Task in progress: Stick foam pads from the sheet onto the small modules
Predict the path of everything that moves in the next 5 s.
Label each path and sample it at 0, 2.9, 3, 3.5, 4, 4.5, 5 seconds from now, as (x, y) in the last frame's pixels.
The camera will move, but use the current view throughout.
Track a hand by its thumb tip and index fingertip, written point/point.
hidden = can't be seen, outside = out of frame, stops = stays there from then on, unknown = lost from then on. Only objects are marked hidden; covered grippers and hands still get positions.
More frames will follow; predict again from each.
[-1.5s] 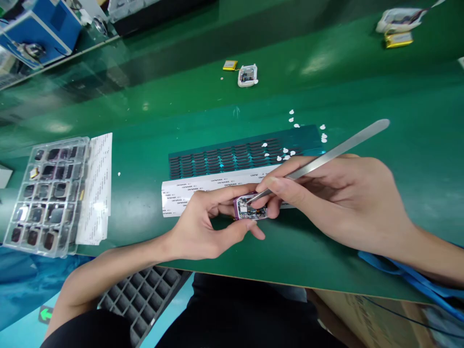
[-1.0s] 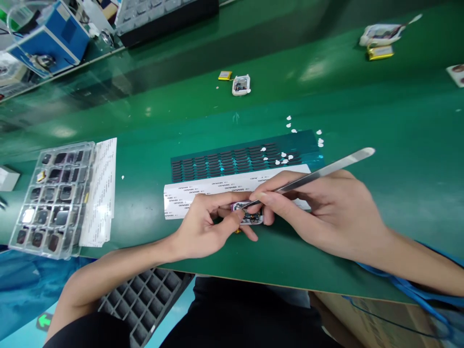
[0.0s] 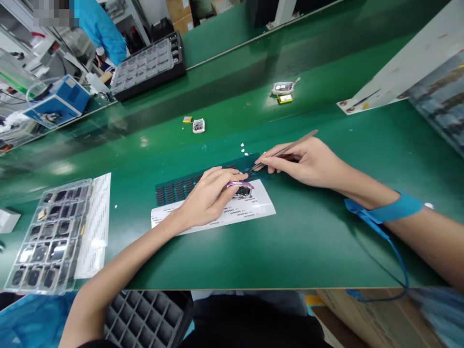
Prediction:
pink watch module with battery: (241, 189) (200, 195) (199, 193) (193, 190) (152, 176) (110, 161) (110, 161)
white watch module with battery: (199, 126) (199, 126) (199, 126) (199, 126) (199, 126) (164, 139) (167, 160)
metal tweezers: (284, 151) (257, 241) (255, 239) (249, 232) (254, 226) (254, 223) (259, 208)
left hand: (237, 187)/(245, 184) (208, 193)/(190, 206) (208, 192)/(191, 204) (203, 191)/(190, 197) unknown
right hand: (257, 161)/(264, 175) (225, 216)/(202, 210) (226, 215)/(201, 210) (225, 208)/(198, 207) (226, 197)/(202, 193) (228, 200)/(210, 199) (243, 192)/(228, 199)

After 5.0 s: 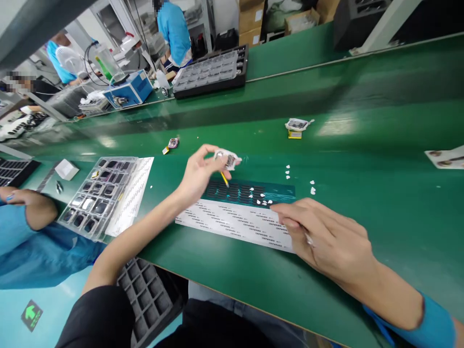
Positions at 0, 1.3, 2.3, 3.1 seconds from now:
white watch module with battery: (228, 159) (241, 210) (246, 218) (246, 214)
metal tweezers: (304, 232) (277, 233) (283, 235) (284, 233)
left hand: (230, 156)/(221, 155) (252, 210)/(254, 207) (263, 218)/(262, 215) (261, 214)/(255, 207)
right hand: (289, 211)/(270, 213) (268, 213)/(259, 214) (286, 212)/(263, 208) (293, 210)/(265, 206)

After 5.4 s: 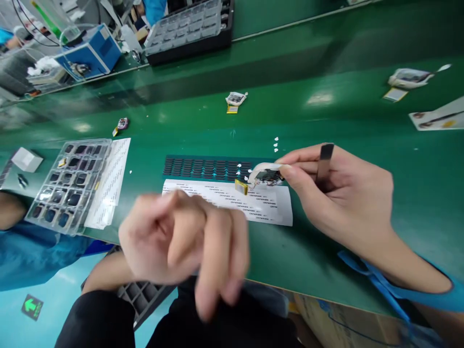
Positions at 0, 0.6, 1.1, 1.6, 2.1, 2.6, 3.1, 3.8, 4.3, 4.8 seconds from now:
white watch module with battery: (266, 175) (260, 193) (257, 213) (260, 211) (257, 211) (261, 209) (261, 209) (261, 210) (260, 211) (251, 200)
metal tweezers: (324, 166) (300, 181) (318, 166) (301, 180) (313, 165) (318, 166) (315, 165) (315, 167) (321, 169) (340, 162)
left hand: (202, 180)/(196, 249) (271, 191)/(263, 193) (257, 215)/(261, 212) (259, 214)/(265, 212) (260, 213)/(254, 213) (261, 215)/(269, 198) (263, 222)/(270, 197) (264, 217)/(269, 199) (263, 208)/(268, 199) (258, 194)/(257, 191)
right hand: (279, 164)/(276, 171) (272, 178)/(272, 186) (299, 161)/(294, 190) (285, 194)/(289, 207) (293, 169)/(295, 187) (283, 166)/(281, 186) (280, 170)/(279, 190) (280, 171)/(281, 189) (282, 174)/(280, 194) (291, 167)/(283, 184)

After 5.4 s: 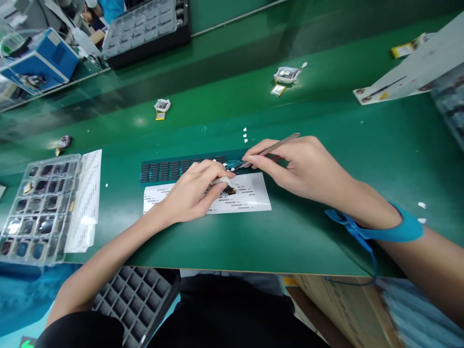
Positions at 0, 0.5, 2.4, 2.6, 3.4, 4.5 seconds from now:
white watch module with battery: (226, 186) (227, 184) (204, 177) (203, 177) (197, 163) (111, 133)
white watch module with battery: (162, 105) (162, 105) (162, 105) (162, 105) (162, 105) (156, 125)
metal tweezers: (268, 151) (283, 167) (270, 228) (268, 227) (264, 210) (272, 226)
left hand: (225, 184)/(230, 182) (225, 180)/(229, 184) (213, 179)/(193, 187) (212, 178)/(192, 188) (208, 170)/(199, 157) (155, 124)/(151, 120)
right hand: (245, 161)/(249, 173) (252, 160)/(241, 163) (236, 201)/(220, 204) (237, 202)/(214, 202) (243, 190)/(208, 181) (245, 190)/(213, 197)

